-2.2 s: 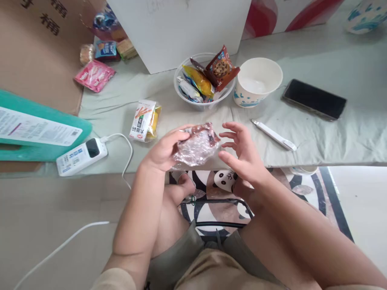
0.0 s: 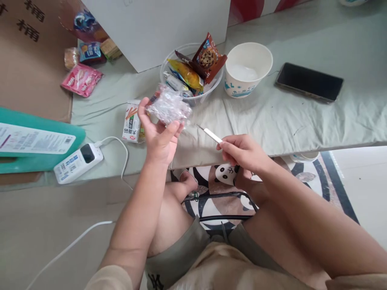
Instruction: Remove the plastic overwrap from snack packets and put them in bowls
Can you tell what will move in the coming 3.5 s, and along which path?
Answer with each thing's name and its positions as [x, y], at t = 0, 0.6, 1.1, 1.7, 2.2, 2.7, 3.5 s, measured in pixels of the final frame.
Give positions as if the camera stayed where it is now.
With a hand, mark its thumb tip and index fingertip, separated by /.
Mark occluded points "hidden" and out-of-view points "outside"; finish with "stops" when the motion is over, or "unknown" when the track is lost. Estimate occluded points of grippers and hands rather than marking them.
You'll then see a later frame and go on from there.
white utility knife: [216, 139] [253, 117] stops
bunch of brown snack packets: [167, 108] [207, 129] [207, 132] [206, 134] [209, 131] [207, 127] [205, 128]
clear plastic wrap: [171, 109] [207, 127] [200, 130] [201, 133] [198, 129] [212, 127] [206, 138]
left hand: [183, 119]/[153, 95] [217, 147]/[203, 120] [190, 121]/[189, 126] [193, 126]/[189, 131] [178, 119]/[174, 123] [181, 124]/[179, 119] [200, 152]/[198, 153]
right hand: [217, 144]/[219, 154] [243, 124]/[238, 118] [214, 146]/[215, 121] [220, 137]/[215, 135] [233, 124]/[228, 124] [254, 117]/[249, 102] [222, 158]/[205, 158]

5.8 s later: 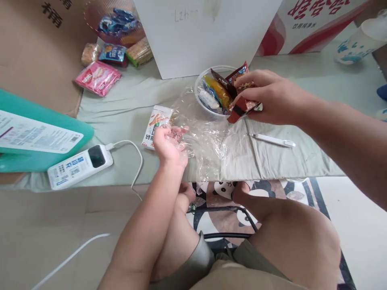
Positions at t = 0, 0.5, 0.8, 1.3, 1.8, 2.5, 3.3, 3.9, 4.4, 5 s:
bunch of brown snack packets: [245, 101] [246, 89] [236, 81] [234, 84] stops
clear plastic wrap: [203, 136] [202, 136] [205, 140] [215, 168] [243, 152] [224, 134] [250, 150] [265, 168] [252, 146] [237, 171]
right hand: [246, 111]/[238, 107] [236, 98]/[241, 98] [234, 83]/[248, 78] [234, 161]/[240, 128] [281, 134]/[286, 129] [253, 172]/[250, 176] [287, 151]/[292, 135] [311, 149]/[317, 148] [281, 150]/[286, 149] [270, 159]/[265, 143]

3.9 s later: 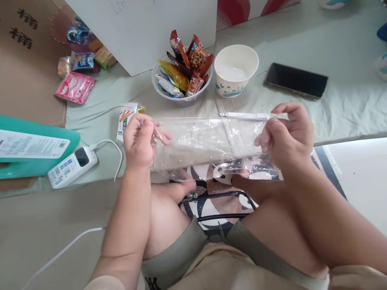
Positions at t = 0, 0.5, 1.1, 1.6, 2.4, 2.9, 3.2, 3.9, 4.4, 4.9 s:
clear plastic wrap: [215, 147] [212, 128] [198, 154] [209, 131] [207, 137] [202, 141] [203, 134] [209, 136] [216, 137] [260, 89]
left hand: [151, 114]/[153, 127] [175, 128]/[170, 126] [185, 139]/[179, 138] [203, 137]/[205, 133] [181, 120]/[190, 135] [190, 137]/[181, 125] [194, 137]/[191, 121] [193, 135]/[186, 130] [216, 139]/[218, 131] [200, 120]/[200, 121]
right hand: [263, 120]/[270, 117] [239, 126]/[248, 124] [226, 137]/[226, 122] [216, 132]/[222, 130] [228, 136]/[229, 145] [223, 132]/[226, 112] [214, 136]/[220, 136] [218, 139]/[224, 129] [215, 139]/[221, 139] [252, 99]/[262, 101]

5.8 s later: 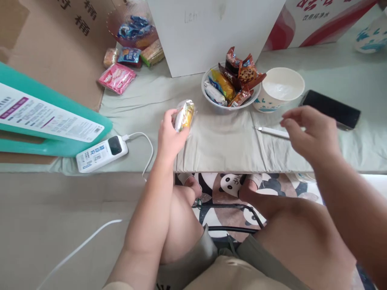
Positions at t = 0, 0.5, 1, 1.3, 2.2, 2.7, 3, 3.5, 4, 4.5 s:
white utility knife: [279, 134] [279, 134] [279, 134] [279, 134] [279, 134] [279, 134] [277, 132] [264, 141] [257, 143] [274, 138]
yellow and white snack packets: [184, 117] [244, 134] [254, 135] [258, 135] [247, 137] [236, 136] [235, 135] [238, 133] [236, 130] [222, 126]
clear plastic wrap: [184, 117] [246, 136] [256, 135] [261, 133] [246, 136] [239, 133] [237, 132] [240, 128] [240, 125] [224, 124]
left hand: [186, 130]/[177, 112] [242, 135]/[240, 131] [259, 140]/[251, 131] [267, 158]/[256, 132] [244, 128]/[228, 121] [248, 149]/[236, 125] [244, 142]/[236, 127] [248, 143]/[238, 138] [246, 142]/[237, 139] [222, 124]/[214, 123]
right hand: [284, 123]/[280, 120] [264, 152]/[264, 143] [259, 155]/[266, 156] [259, 152]/[270, 151] [260, 148]/[268, 136] [267, 143]/[269, 135] [278, 137]/[277, 135] [265, 141]/[260, 150] [256, 149]/[257, 161] [273, 141]/[269, 139]

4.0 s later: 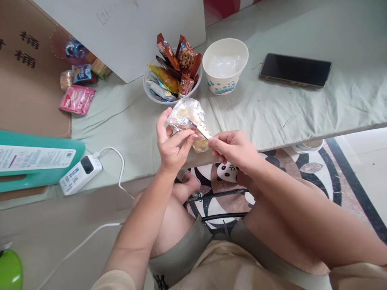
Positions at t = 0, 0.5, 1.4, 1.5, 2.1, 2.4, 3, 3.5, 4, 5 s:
white utility knife: [207, 135] [234, 123] [248, 118] stops
yellow and white snack packets: [190, 125] [178, 124] [206, 128] [207, 131] [207, 131] [202, 138] [197, 135] [212, 131] [236, 22] [155, 75]
clear plastic wrap: [189, 120] [175, 122] [196, 131] [195, 134] [198, 135] [191, 133] [184, 129] [171, 136] [183, 141] [176, 147]
left hand: [194, 137]/[191, 134] [167, 124]/[166, 123] [144, 123]/[141, 124] [158, 128]/[153, 121] [159, 129]/[157, 131] [158, 122]/[156, 129] [139, 112]/[142, 118] [119, 125]/[118, 130] [120, 122]/[120, 134] [120, 123]/[116, 131]
right hand: [204, 142]/[211, 153] [231, 127]/[230, 125] [250, 124]/[244, 121] [246, 125]/[241, 114] [265, 118]/[257, 111] [226, 130]/[209, 125] [208, 132]/[191, 123] [212, 137]/[209, 123] [209, 55]/[223, 32] [148, 92]/[142, 61]

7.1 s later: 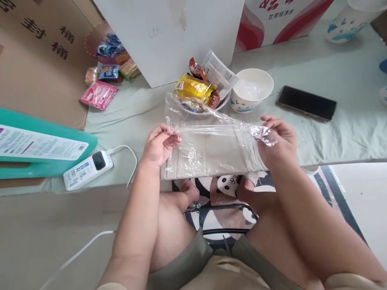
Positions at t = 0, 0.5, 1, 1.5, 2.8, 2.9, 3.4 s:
clear plastic wrap: [215, 139] [219, 148] [213, 158] [214, 135] [216, 146] [210, 146] [213, 141]
left hand: [174, 133]/[168, 132] [178, 129]/[173, 132] [188, 154]/[190, 134] [193, 141]/[208, 128] [208, 146]/[204, 137] [205, 143]/[201, 139] [197, 141]/[194, 136]
right hand: [258, 129]/[264, 131] [283, 126]/[272, 149] [238, 143]/[236, 131] [225, 136]/[229, 143] [229, 140]/[231, 137] [223, 146]/[222, 142] [230, 143]/[232, 135]

